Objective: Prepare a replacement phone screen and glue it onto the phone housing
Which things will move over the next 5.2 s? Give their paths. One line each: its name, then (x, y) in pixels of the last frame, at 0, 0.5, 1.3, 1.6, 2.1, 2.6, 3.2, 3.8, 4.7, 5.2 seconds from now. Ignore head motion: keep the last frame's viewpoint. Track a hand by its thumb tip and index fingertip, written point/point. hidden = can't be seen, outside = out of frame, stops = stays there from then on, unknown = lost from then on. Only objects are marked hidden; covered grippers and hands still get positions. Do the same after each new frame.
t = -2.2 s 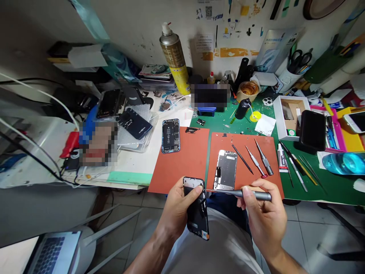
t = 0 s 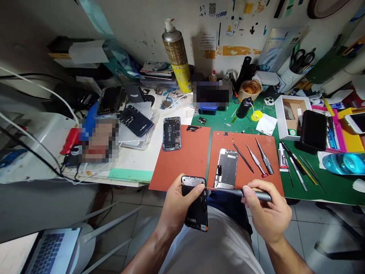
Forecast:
phone screen with orange tab: (195, 203) (195, 203) (200, 197) (196, 197) stops
gray precision screwdriver: (242, 193) (241, 192) (253, 190) (249, 195) (240, 203) stops
left hand: (204, 183)/(196, 186) (204, 183)/(194, 187) (201, 183)/(202, 177) (200, 191)/(199, 181) (201, 195)/(197, 184) (202, 196)/(197, 185) (202, 196)/(194, 183) stops
right hand: (243, 189)/(246, 187) (241, 188)/(246, 188) (255, 185)/(260, 184) (252, 191)/(257, 189) (241, 198)/(246, 197) (240, 198)/(246, 196) (237, 202)/(241, 198) (237, 200)/(240, 195) (239, 200)/(239, 200) (236, 195)/(240, 199)

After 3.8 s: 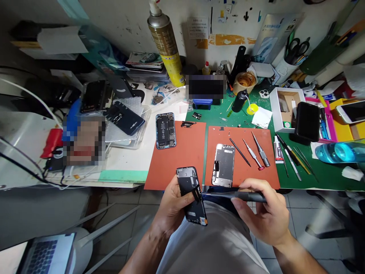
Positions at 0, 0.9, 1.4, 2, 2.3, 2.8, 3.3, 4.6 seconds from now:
phone screen with orange tab: (192, 196) (191, 196) (191, 196) (188, 187) (184, 176) (183, 177) (182, 167) (183, 168)
gray precision screwdriver: (238, 195) (237, 196) (237, 195) (256, 185) (244, 192) (234, 193) (263, 186) (242, 179)
left hand: (201, 192)/(192, 180) (201, 191)/(191, 180) (200, 191)/(191, 179) (191, 183)/(187, 171) (194, 190)/(183, 164) (199, 194)/(185, 166) (190, 173)/(177, 158) (212, 193)/(206, 176)
right hand: (235, 195)/(239, 190) (237, 194)/(238, 195) (235, 190)/(238, 194) (255, 179)/(259, 177) (246, 185)/(250, 184) (236, 189)/(240, 186) (266, 180)/(270, 181) (227, 173)/(229, 178)

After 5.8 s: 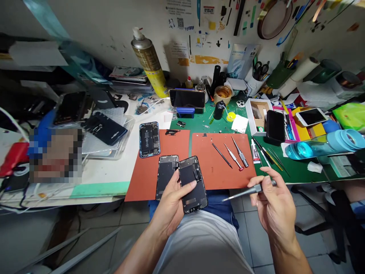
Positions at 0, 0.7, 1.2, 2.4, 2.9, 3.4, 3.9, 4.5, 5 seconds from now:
phone screen with metal backplate: (192, 184) (189, 186) (190, 186) (189, 185) (188, 182) (207, 171) stops
gray precision screwdriver: (252, 190) (237, 196) (237, 196) (235, 192) (234, 188) (256, 179) (242, 182) (239, 183) (234, 181)
left hand: (196, 179)/(188, 165) (200, 195)/(186, 168) (202, 195)/(187, 168) (201, 193)/(183, 165) (200, 190)/(183, 163) (214, 172)/(204, 155) (157, 189)/(140, 192) (175, 180)/(155, 178) (176, 175)/(167, 177)
right hand: (265, 176)/(262, 171) (239, 191)/(247, 183) (239, 193)/(246, 184) (238, 187)/(242, 186) (238, 181)/(242, 182) (262, 174)/(267, 175) (246, 178)/(250, 176) (243, 178)/(247, 177) (238, 176)/(241, 174)

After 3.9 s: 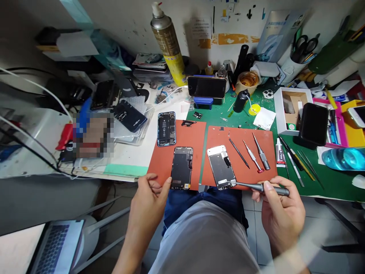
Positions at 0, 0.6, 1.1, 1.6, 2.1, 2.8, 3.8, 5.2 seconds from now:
phone screen with orange tab: (182, 167) (182, 167) (185, 168) (171, 174) (165, 177) (163, 177) (164, 179) (167, 178)
gray precision screwdriver: (261, 188) (257, 188) (251, 185) (231, 191) (226, 196) (224, 195) (229, 194) (232, 197)
left hand: (170, 179)/(155, 178) (188, 172)/(169, 167) (189, 168)/(180, 168) (189, 186)/(177, 163) (189, 192)/(178, 163) (188, 193)/(178, 163) (190, 196)/(179, 164) (192, 195)/(181, 164)
right hand: (267, 184)/(271, 182) (263, 184)/(267, 181) (257, 180)/(260, 178) (236, 189)/(243, 186) (229, 196)/(239, 191) (227, 197)/(235, 191) (235, 192)/(237, 187) (231, 193)/(238, 193)

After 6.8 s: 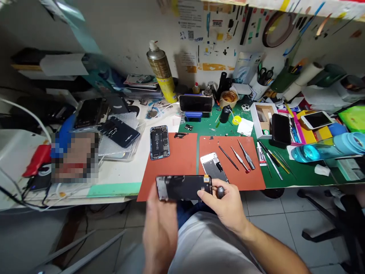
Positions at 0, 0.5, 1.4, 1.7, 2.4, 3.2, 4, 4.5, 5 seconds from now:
phone screen with orange tab: (184, 188) (189, 206) (200, 239) (202, 239) (204, 243) (205, 244) (207, 245) stops
gray precision screwdriver: (220, 192) (214, 214) (223, 187) (220, 189) (220, 192) (221, 193) (221, 194) (223, 196) (223, 196)
left hand: (151, 194)/(162, 179) (196, 205)/(201, 204) (200, 214)/(201, 231) (203, 220)/(203, 238) (206, 222)/(203, 242) (208, 225)/(205, 242) (209, 226)/(201, 244) stops
right hand: (198, 190)/(199, 193) (204, 209)/(192, 207) (225, 180)/(228, 169) (220, 183)/(223, 175) (219, 188)/(221, 178) (218, 195)/(223, 184) (218, 189)/(221, 188) (218, 191)/(223, 191) (219, 191)/(222, 192)

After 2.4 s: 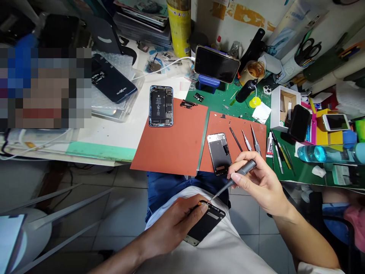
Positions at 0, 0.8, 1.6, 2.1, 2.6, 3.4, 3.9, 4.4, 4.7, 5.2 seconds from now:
gray precision screwdriver: (234, 179) (234, 180) (233, 180) (235, 183) (236, 183) (249, 184) (244, 185) stops
left hand: (209, 204)/(201, 221) (210, 206)/(203, 221) (211, 207)/(199, 222) (210, 206)/(198, 222) (210, 207)/(198, 221) (215, 203)/(203, 205) (217, 205)/(202, 211) stops
right hand: (233, 174)/(236, 164) (230, 181)/(236, 171) (232, 175)/(233, 174) (231, 177)/(236, 178) (231, 177)/(235, 178) (250, 174)/(253, 175) (244, 176)/(246, 176) stops

